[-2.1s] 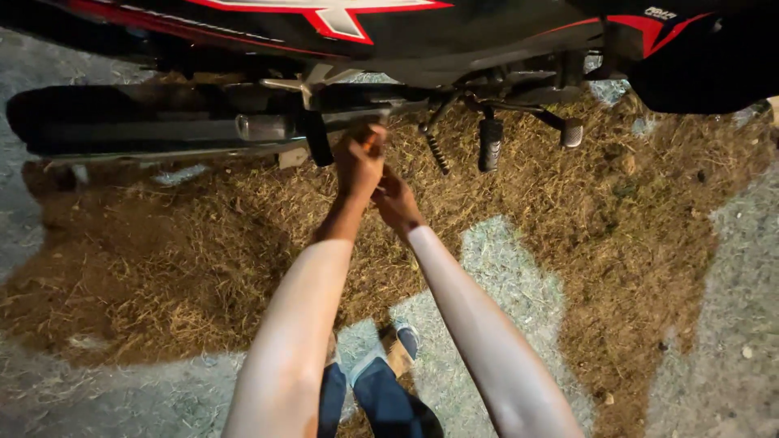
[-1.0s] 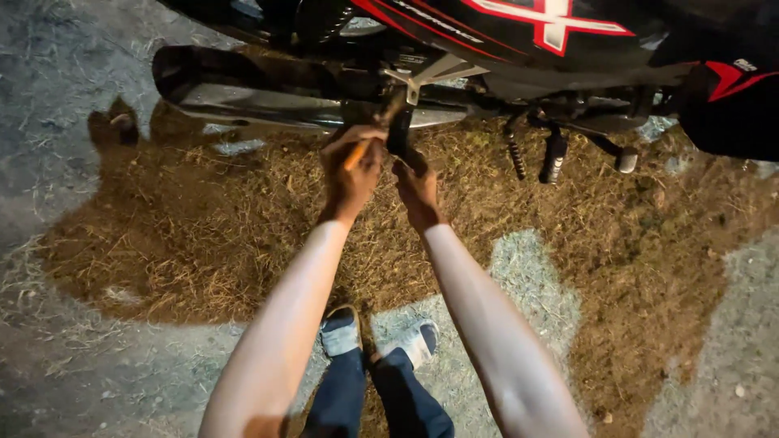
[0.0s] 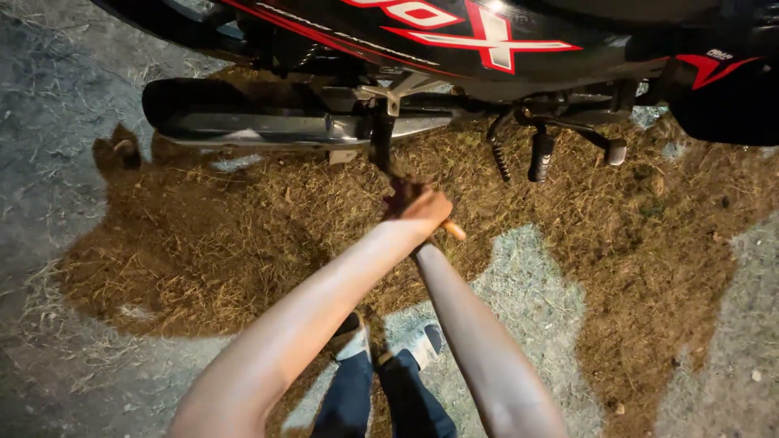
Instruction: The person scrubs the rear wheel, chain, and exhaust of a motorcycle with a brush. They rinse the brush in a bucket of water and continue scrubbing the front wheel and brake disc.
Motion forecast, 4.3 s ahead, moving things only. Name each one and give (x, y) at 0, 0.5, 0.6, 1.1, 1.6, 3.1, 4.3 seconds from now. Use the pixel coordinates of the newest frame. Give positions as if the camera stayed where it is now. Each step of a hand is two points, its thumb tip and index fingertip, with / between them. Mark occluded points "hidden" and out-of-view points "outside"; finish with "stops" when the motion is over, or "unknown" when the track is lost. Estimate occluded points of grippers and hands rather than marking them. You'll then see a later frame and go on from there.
paintbrush with orange-tipped handle: (420, 201) (317, 162) (317, 157) (321, 194) (333, 207) (436, 130) (566, 170)
left hand: (434, 215)/(430, 210) (320, 163)/(315, 155) (323, 159)/(320, 151) (310, 210)/(307, 196) (310, 226)/(312, 219) (446, 152)/(425, 149) (592, 178)/(560, 150)
right hand: (412, 176)/(402, 171) (375, 179)/(397, 154) (373, 179)/(397, 151) (353, 176)/(361, 151) (374, 190)/(376, 177) (491, 169)/(486, 161) (508, 141)/(491, 153)

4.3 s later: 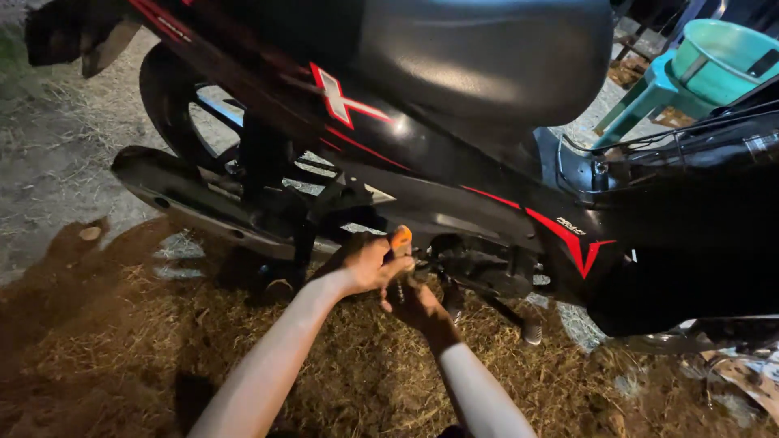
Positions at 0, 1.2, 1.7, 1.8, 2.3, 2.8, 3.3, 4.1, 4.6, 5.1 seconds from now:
paintbrush with orange-tipped handle: (399, 259) (411, 237) (446, 257) (450, 252) (463, 261) (458, 257) (399, 232) (362, 257) (336, 312) (434, 293)
left hand: (409, 263)/(399, 250) (422, 238)/(415, 229) (461, 267)/(460, 246) (464, 260)/(464, 241) (466, 277)/(471, 266) (469, 270)/(473, 260) (412, 244)/(407, 240) (363, 266)/(370, 262) (328, 308)/(339, 306) (438, 292)/(435, 284)
right hand: (402, 272)/(391, 278) (408, 276)/(408, 256) (386, 271)/(403, 264) (395, 264)/(404, 268) (406, 263)/(392, 275) (398, 264)/(398, 270) (400, 264)/(397, 269) (401, 260)/(398, 266) (400, 262)/(422, 267) (478, 293)/(478, 295)

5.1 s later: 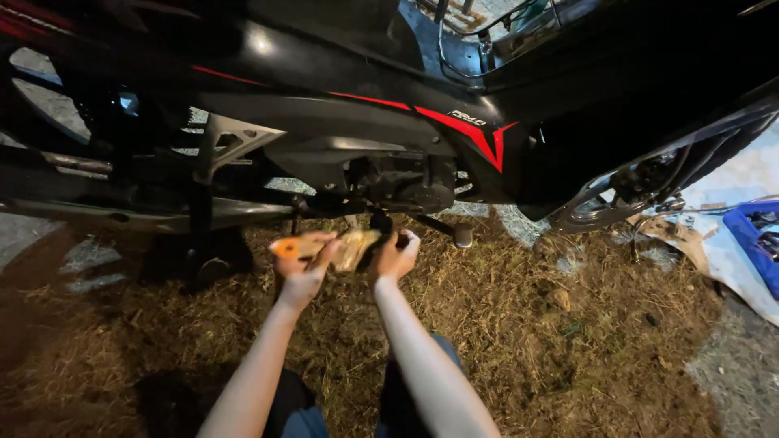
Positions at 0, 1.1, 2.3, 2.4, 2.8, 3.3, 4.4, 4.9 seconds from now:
paintbrush with orange-tipped handle: (329, 248) (383, 194) (356, 203) (359, 212) (347, 212) (315, 200) outside (177, 100)
left hand: (331, 246)/(328, 238) (390, 200)/(379, 184) (369, 208)/(366, 205) (369, 215)/(364, 210) (348, 201)/(343, 197) (299, 180)/(303, 186) outside outside
right hand: (393, 229)/(394, 230) (383, 240)/(372, 237) (384, 230)/(370, 227) (382, 230)/(368, 227) (388, 242)/(366, 236) (377, 215)/(364, 220) (177, 103)/(141, 135) (535, 275)/(469, 293)

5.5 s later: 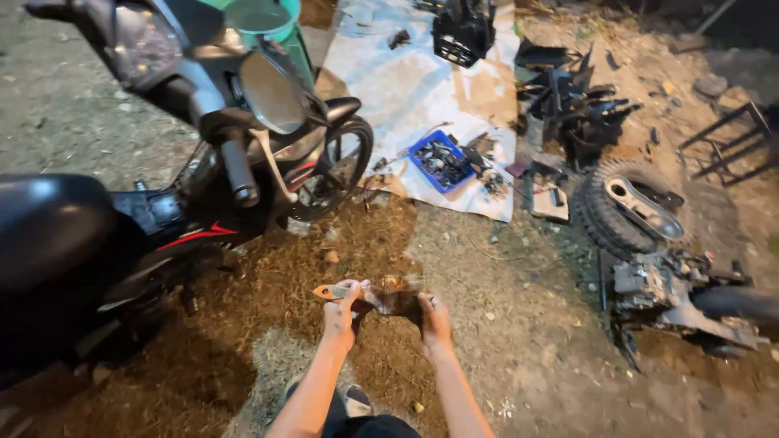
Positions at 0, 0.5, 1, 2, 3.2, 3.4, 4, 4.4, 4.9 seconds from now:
paintbrush with orange-tipped handle: (371, 298) (415, 207) (416, 124) (420, 15) outside outside outside (250, 34) (257, 52)
left hand: (355, 285)/(354, 282) (401, 193)/(402, 194) (406, 110)/(404, 112) (411, 0)/(411, 6) outside outside outside (238, 28)/(239, 38) (250, 50)/(253, 59)
right hand: (422, 295)/(416, 296) (456, 216)/(451, 219) (452, 132)/(449, 134) (448, 17)/(446, 20) outside outside outside (268, 29)/(268, 28) (274, 41)/(274, 38)

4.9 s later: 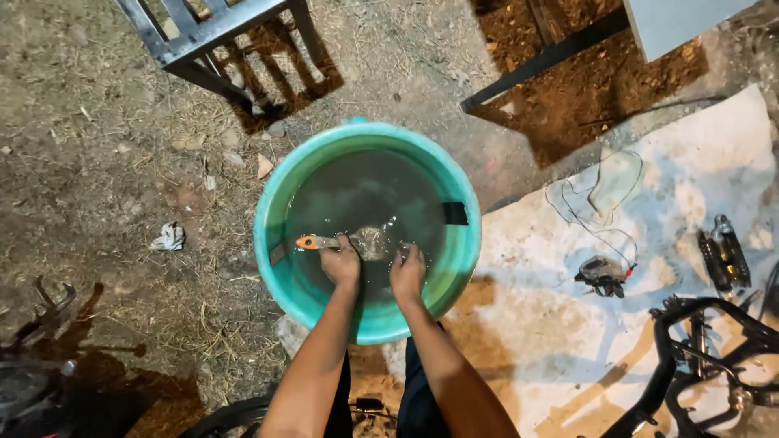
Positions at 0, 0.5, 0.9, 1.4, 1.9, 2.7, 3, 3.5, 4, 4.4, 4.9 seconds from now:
paintbrush with orange-tipped handle: (351, 245) (353, 258) (364, 254) (355, 262) (364, 253) (376, 267) (373, 258) (356, 293) (335, 321) (307, 356) (302, 405)
left hand: (342, 233)/(335, 241) (336, 268)/(331, 254) (349, 260)/(342, 237) (341, 259)/(339, 255) (348, 248)/(343, 241) (360, 268)/(358, 262) (361, 260)/(357, 250) (346, 294)/(341, 284) (330, 322)/(324, 314) (300, 362)/(295, 345) outside
right hand: (399, 253)/(408, 245) (407, 255)/(402, 245) (399, 255)/(413, 246) (392, 268)/(400, 261) (400, 257)/(415, 245) (417, 256)/(402, 262) (404, 262)/(401, 256) (392, 298)/(391, 288) (374, 304)/(372, 289) (369, 303)/(358, 291) (332, 318)/(320, 330)

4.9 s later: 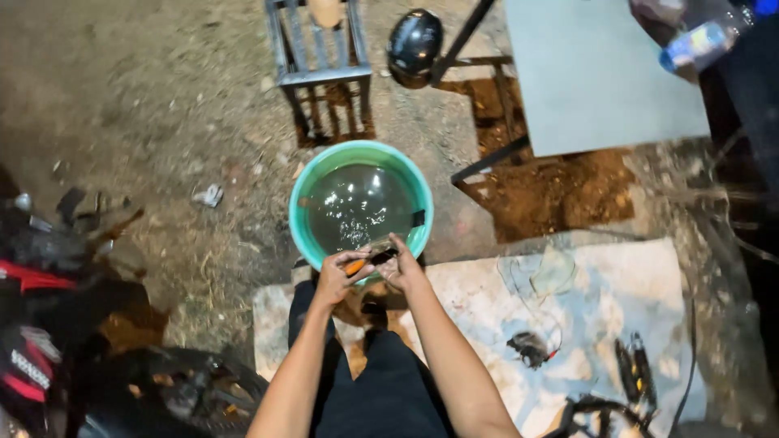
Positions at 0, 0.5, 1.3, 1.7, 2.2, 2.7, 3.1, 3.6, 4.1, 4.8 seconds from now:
paintbrush with orange-tipped handle: (371, 259) (342, 281) (298, 422) outside outside outside outside outside outside outside
left hand: (371, 267)/(366, 256) (326, 303)/(314, 286) outside outside outside outside outside outside outside outside
right hand: (392, 231)/(381, 242) (368, 261)/(361, 261) (326, 378)/(323, 380) outside outside outside (196, 437)/outside outside outside outside

